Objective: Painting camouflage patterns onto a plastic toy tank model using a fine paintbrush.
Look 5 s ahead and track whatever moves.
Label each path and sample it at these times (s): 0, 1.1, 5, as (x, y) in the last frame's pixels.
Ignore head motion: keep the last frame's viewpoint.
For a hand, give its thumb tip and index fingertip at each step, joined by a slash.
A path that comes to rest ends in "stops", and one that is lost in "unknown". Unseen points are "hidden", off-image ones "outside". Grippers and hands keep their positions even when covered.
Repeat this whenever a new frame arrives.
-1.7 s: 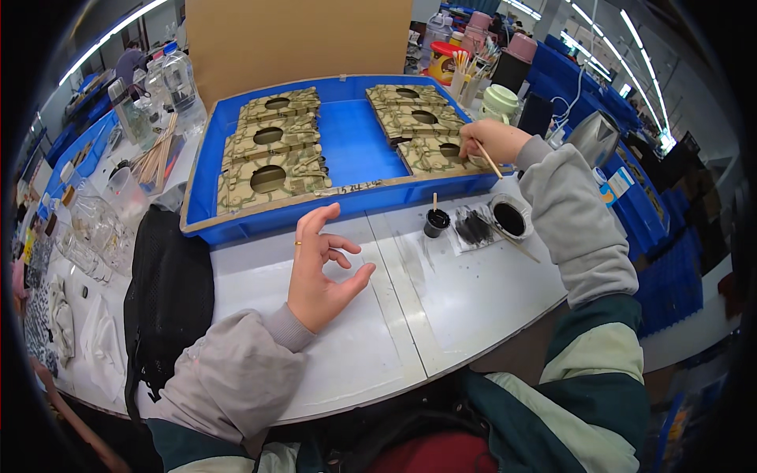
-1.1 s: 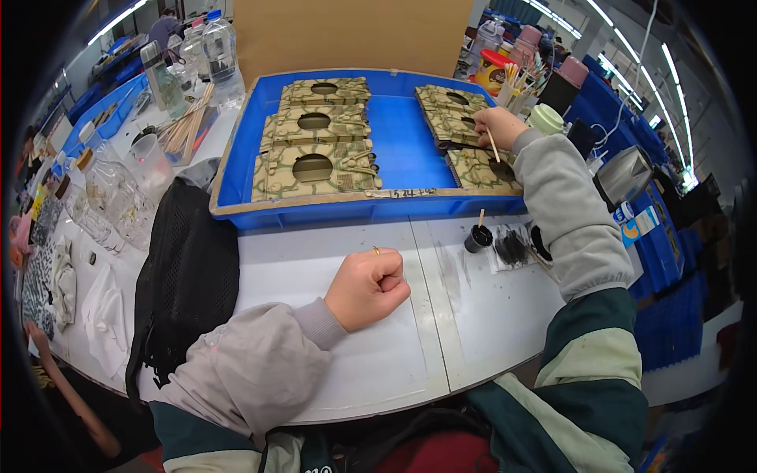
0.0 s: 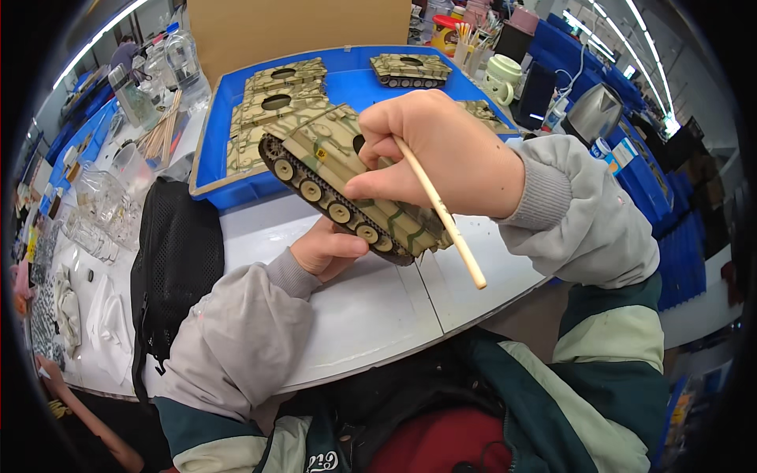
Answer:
wooden paintbrush with gold ferrule: (433, 199) (556, 237) (483, 193)
fine wooden paintbrush with silver ferrule: (520, 200) (520, 200) (499, 142)
left hand: (367, 244)/(391, 188) (312, 268)/(357, 200) unknown
right hand: (362, 184)/(417, 149) (543, 218)/(551, 213) (460, 167)/(465, 171)

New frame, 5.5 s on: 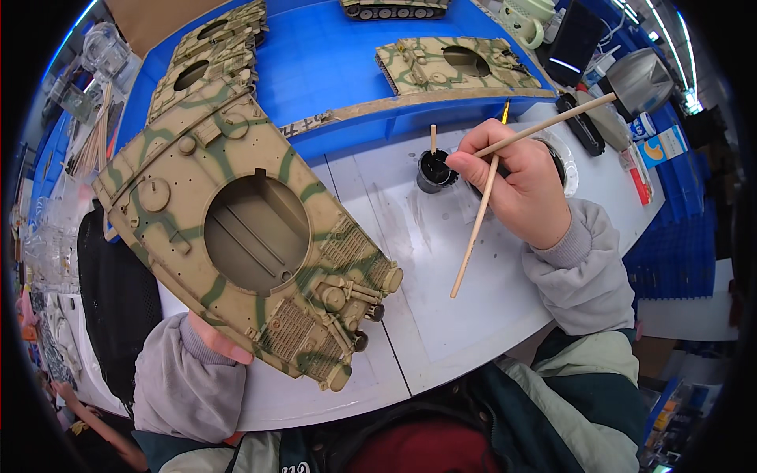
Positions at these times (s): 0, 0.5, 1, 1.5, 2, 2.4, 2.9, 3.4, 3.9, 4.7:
camouflage toy tank hull: hidden hidden (254, 209) (251, 221) (251, 230) stops
wooden paintbrush with gold ferrule: (484, 201) (494, 202) (511, 351) (484, 356) (472, 346) (465, 344) (461, 341) (459, 345) (460, 342) (519, 326)
fine wooden paintbrush with silver ferrule: (529, 131) (532, 127) (537, 289) (529, 291) (525, 299) (517, 309) (513, 320) (514, 328) (515, 325) (531, 263)
right hand: (452, 162)/(466, 159) (459, 157)/(474, 157) (457, 298)/(465, 282) (413, 303)/(428, 302) (408, 299)/(424, 297) (397, 305)/(418, 305) (390, 305)/(414, 304) (386, 315)/(416, 312) (385, 307)/(416, 305) (464, 262)/(463, 263)

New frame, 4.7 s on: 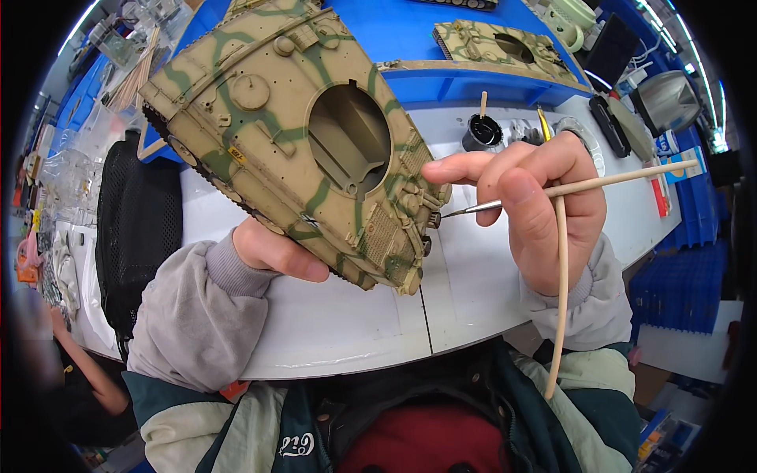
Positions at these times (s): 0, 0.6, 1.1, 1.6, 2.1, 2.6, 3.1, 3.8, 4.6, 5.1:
camouflage toy tank hull: (310, 149) (290, 155) (296, 161) (334, 140) (343, 143) (339, 146) (337, 147) (335, 148) (299, 154) (314, 160)
wooden paintbrush with gold ferrule: (563, 246) (519, 166) (517, 165) (572, 231) (522, 255) (513, 252) (509, 251) (510, 251) (566, 176) (520, 163)
fine wooden paintbrush with silver ferrule: (572, 187) (565, 106) (559, 105) (586, 173) (572, 221) (565, 245) (564, 249) (565, 251) (610, 117) (564, 109)
left hand: (305, 287)/(353, 209) (261, 292)/(300, 224) (289, 306)/(326, 251) (322, 277)/(361, 176) (345, 269)/(365, 171) (340, 274)/(361, 180) unknown
right hand: (518, 178)/(515, 186) (496, 115)/(517, 128) (494, 117)/(515, 128) (530, 156)/(532, 166) (461, 218)/(479, 213) (437, 231)/(471, 229) (433, 232)/(468, 233) (434, 226)/(470, 234) (536, 108)/(546, 126) (495, 117)/(515, 127)

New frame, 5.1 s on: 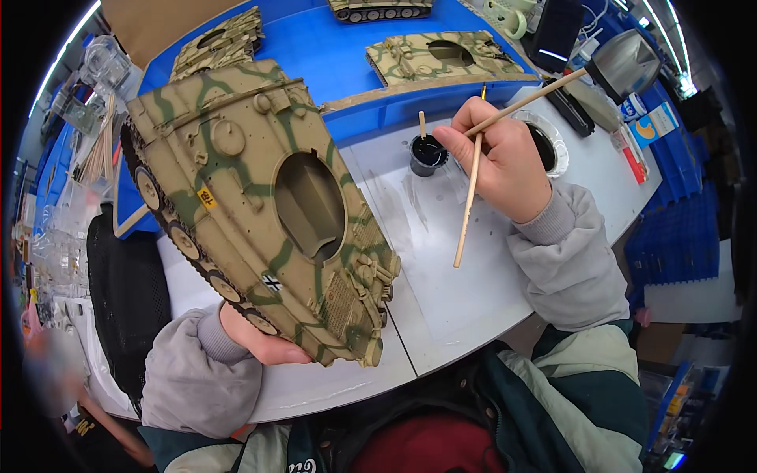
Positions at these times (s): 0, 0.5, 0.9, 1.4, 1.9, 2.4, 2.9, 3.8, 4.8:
camouflage toy tank hull: (270, 215) (257, 214) (259, 214) (283, 210) (280, 211) (278, 209) (276, 210) (275, 209) (273, 330)
wooden paintbrush with gold ferrule: (473, 176) (474, 177) (472, 177) (524, 270) (486, 291) (482, 287) (483, 287) (483, 285) (534, 228)
fine wooden paintbrush with silver ferrule: (511, 109) (511, 109) (507, 110) (526, 221) (528, 247) (529, 248) (531, 249) (535, 250) (559, 164)
left hand: (305, 369)/(327, 334) (283, 357)/(307, 305) (289, 364)/(310, 310) (307, 352)/(329, 274) (306, 352)/(329, 274) (305, 354)/(329, 281) (306, 351)/(329, 286) (306, 352)/(330, 293) (162, 248)/(214, 199)
right hand: (438, 135)/(462, 139) (439, 136)/(464, 140) (438, 136)/(463, 139) (477, 221)/(476, 221) (425, 275)/(436, 268) (421, 279)/(434, 275) (420, 279)/(432, 275) (420, 276)/(435, 278) (474, 167)/(482, 164)

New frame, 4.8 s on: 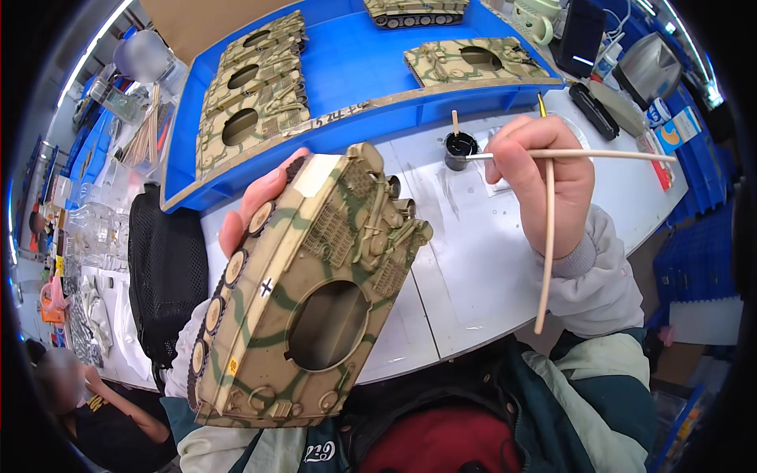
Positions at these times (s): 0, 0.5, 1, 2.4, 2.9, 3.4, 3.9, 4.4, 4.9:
camouflage toy tank hull: (310, 296) (303, 294) (320, 273) (326, 301) (323, 303) stops
wooden paintbrush with gold ferrule: (550, 210) (502, 172) (505, 174) (515, 268) stops
fine wooden paintbrush with silver ferrule: (570, 153) (528, 99) (528, 106) (552, 252) (554, 258) stops
left hand: (213, 215)/(269, 172) (192, 220)/(243, 167) (210, 212)/(259, 158) (213, 255)/(253, 187) (205, 254)/(248, 187) (204, 257)/(246, 193) (204, 252)/(248, 188) (201, 252)/(249, 187) (203, 256)/(244, 190)
right hand: (496, 154)/(503, 153) (471, 126)/(491, 138) (471, 130)/(491, 142) (459, 249)/(465, 242) (454, 254)/(462, 242) (448, 253)/(458, 240) unknown

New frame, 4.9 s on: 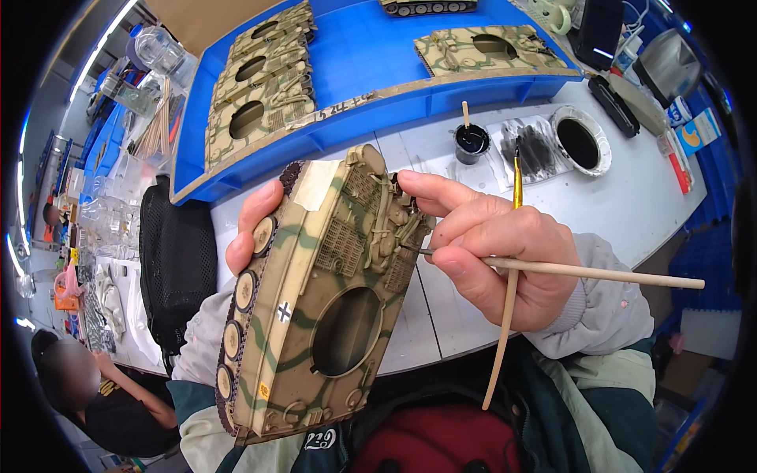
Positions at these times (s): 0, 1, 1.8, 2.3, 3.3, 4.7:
camouflage toy tank hull: (323, 298) (319, 283) hidden hidden hidden hidden
wooden paintbrush with gold ferrule: (512, 274) (542, 267) (607, 194) (577, 230) (593, 221) (562, 111)
fine wooden paintbrush with silver ferrule: (557, 268) (571, 237) (628, 162) (580, 212) (573, 212) hidden
left hand: (212, 245)/(251, 183) (220, 207)/(270, 155) unknown
right hand: (451, 255)/(457, 241) (472, 235)/(484, 227) (600, 152)/(607, 159) (563, 193)/(562, 180) (581, 195)/(572, 179) (495, 96)/(488, 105)

